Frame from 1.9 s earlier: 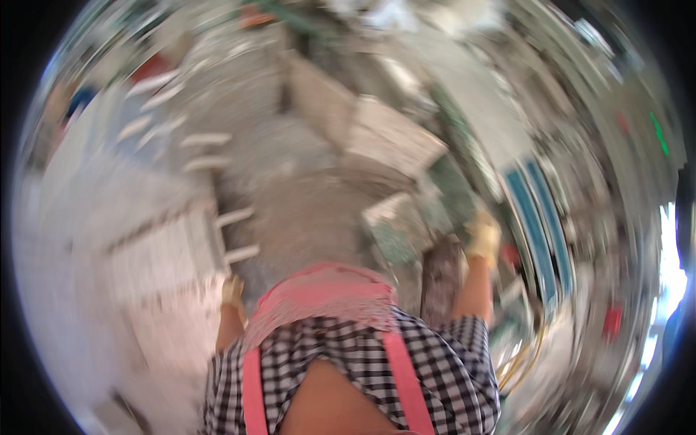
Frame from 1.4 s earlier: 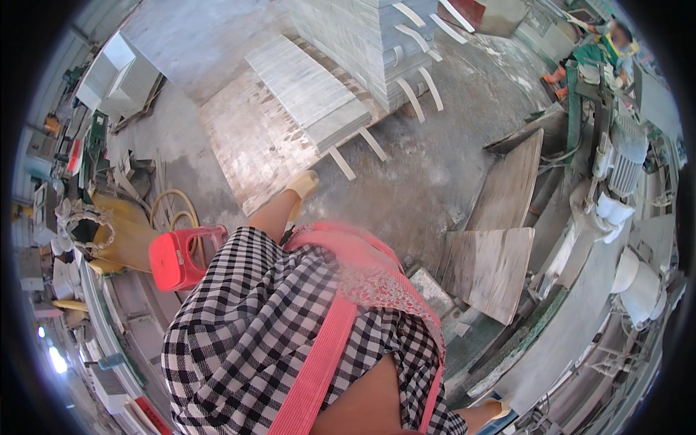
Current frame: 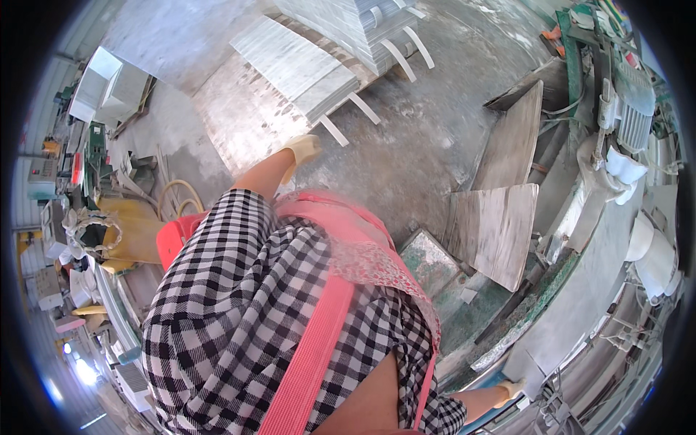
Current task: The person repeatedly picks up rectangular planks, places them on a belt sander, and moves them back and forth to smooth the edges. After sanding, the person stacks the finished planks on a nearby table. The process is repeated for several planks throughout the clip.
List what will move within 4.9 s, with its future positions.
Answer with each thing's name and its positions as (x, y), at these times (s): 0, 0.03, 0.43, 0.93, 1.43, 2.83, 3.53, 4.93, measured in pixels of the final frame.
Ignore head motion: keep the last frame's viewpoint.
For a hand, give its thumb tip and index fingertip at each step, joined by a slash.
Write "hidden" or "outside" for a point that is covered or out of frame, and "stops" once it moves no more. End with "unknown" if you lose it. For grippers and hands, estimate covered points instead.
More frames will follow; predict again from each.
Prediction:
grey rectangular stone tile: (524, 372) (527, 372) (566, 334) (371, 107) (323, 90) (313, 94) (313, 94) hidden
left hand: (319, 149)/(316, 151) (320, 148)/(316, 149) (312, 149)/(311, 146) (263, 168)/(263, 167) (251, 196)/(252, 199) (263, 182)/(264, 189) (238, 184)/(240, 187) outside
right hand: (521, 379)/(509, 382) (523, 381)/(512, 383) (561, 342)/(564, 334) (383, 123)/(388, 127) (328, 105)/(334, 104) (332, 109)/(342, 121) (332, 103)/(337, 115) outside

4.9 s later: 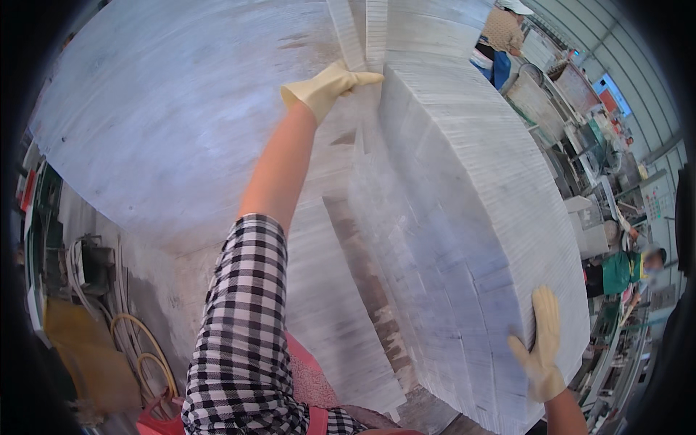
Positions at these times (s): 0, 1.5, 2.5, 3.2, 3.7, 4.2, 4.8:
long white foam strip: (346, 33) (307, 317) (324, 336) (318, 347) (315, 348) (309, 343) (315, 350)
long white foam strip: (376, 33) (328, 334) (341, 333) (358, 337) (363, 336) (369, 332) (358, 337)
left hand: (379, 79)/(365, 74) (346, 378)/(349, 376) (316, 318)/(319, 313) (308, 326)/(310, 329) (303, 326)/(302, 327) (302, 327)/(297, 332) (330, 384)/(325, 386)
right hand: (514, 338)/(539, 293) (359, 427)/(363, 407) (379, 428)/(383, 416) (393, 414)/(393, 418) (399, 411)/(398, 414) (406, 405)/(406, 405) (392, 406)/(390, 407)

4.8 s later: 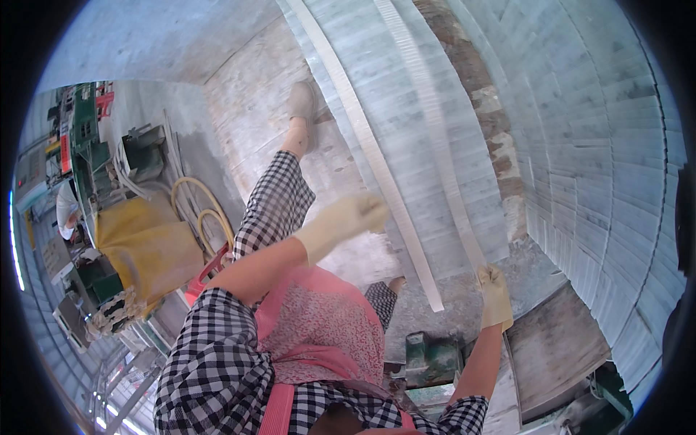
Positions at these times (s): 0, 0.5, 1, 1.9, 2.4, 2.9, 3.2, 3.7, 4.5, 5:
long white foam strip: (370, 147) (370, 147) (370, 147) (370, 147) (380, 148) (381, 148) (380, 149) (381, 149) (305, 144) (305, 144)
long white foam strip: (437, 125) (446, 122) (472, 169) (480, 172) (473, 133) stops
left hand: (385, 209)/(381, 213) (402, 226)/(399, 221) (402, 230)/(406, 215) (407, 237)/(414, 219) (416, 233)/(416, 223) (416, 237)/(423, 219) (419, 236)/(420, 224) (424, 236)/(425, 223) (329, 188)/(341, 176) (230, 285)/(231, 283)
right hand: (482, 267)/(478, 268) (497, 271)/(499, 266) (498, 264)/(513, 255) (494, 259)/(515, 249) (438, 294)/(447, 288) (432, 290)/(436, 289) (436, 289)/(439, 289) (442, 290)/(448, 290) (443, 343)/(442, 338) (419, 318)/(423, 304)

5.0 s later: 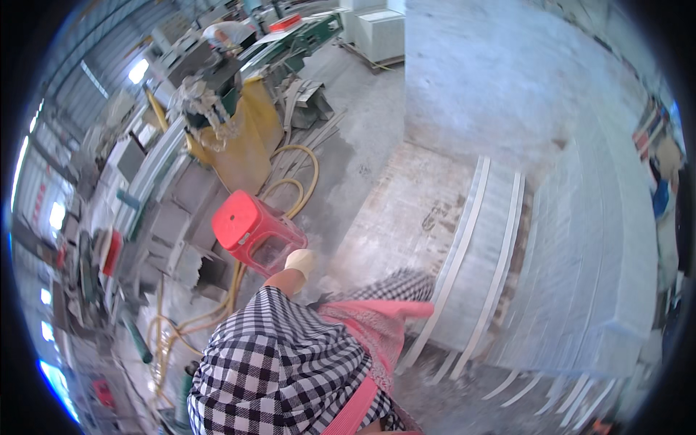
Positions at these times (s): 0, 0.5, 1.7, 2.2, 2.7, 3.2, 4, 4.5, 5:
left hand: (314, 262)/(312, 260) (359, 257)/(365, 251) (323, 261)/(325, 259) (364, 298)/(363, 295) (403, 373)/(404, 369) (431, 433)/(428, 428) outside outside outside
right hand: (405, 389)/(409, 384) (405, 338)/(412, 331) (344, 408)/(342, 406) (278, 422)/(278, 420) (262, 399)/(265, 400) (275, 401)/(273, 394) (267, 393)/(269, 387) (262, 397)/(263, 389) outside

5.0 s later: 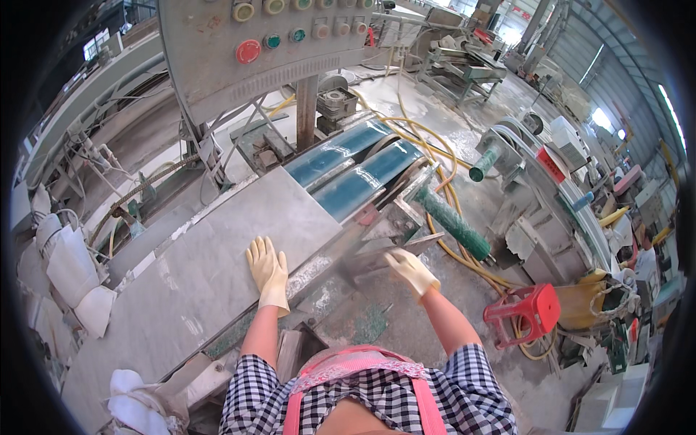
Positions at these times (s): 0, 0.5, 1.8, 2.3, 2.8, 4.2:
grey rectangular stone tiles: (303, 200) (299, 195) (287, 191) (294, 183) (294, 181) (274, 195)
left hand: (280, 252)/(265, 238) (278, 255)/(265, 240) (280, 251)/(267, 235) (290, 212)/(261, 200) (282, 207)/(258, 195) (262, 224)/(232, 212)
right hand: (385, 262)/(383, 259) (301, 210)/(305, 196) (311, 225)/(307, 223) (306, 214)/(306, 213) (309, 214)/(309, 213) (295, 222)/(296, 223)

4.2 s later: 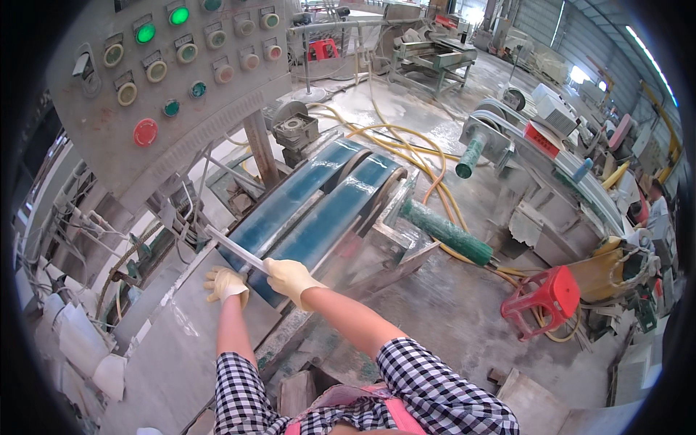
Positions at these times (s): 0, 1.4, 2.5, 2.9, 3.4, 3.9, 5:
grey rectangular stone tiles: (241, 252) (219, 270) (227, 260) (223, 260) (225, 262) (225, 260) (232, 262)
grey rectangular stone tile: hidden (231, 325) (235, 283) (223, 268) (224, 268) (224, 266) (231, 267)
grey rectangular stone tile: hidden hidden (201, 324) (201, 324) (205, 330) (201, 321) (204, 283)
left hand: (244, 277)/(214, 270) (228, 300)/(197, 292) (215, 274)/(219, 273) (215, 299)/(195, 292) (213, 316)/(184, 308) (183, 306)/(184, 299) (199, 327)/(170, 320)
right hand: (271, 273)/(273, 273) (253, 285)/(250, 271) (246, 277)/(258, 263) (251, 271)/(259, 261) (255, 282)/(259, 263) (248, 283)/(258, 261) (258, 278)/(261, 250)

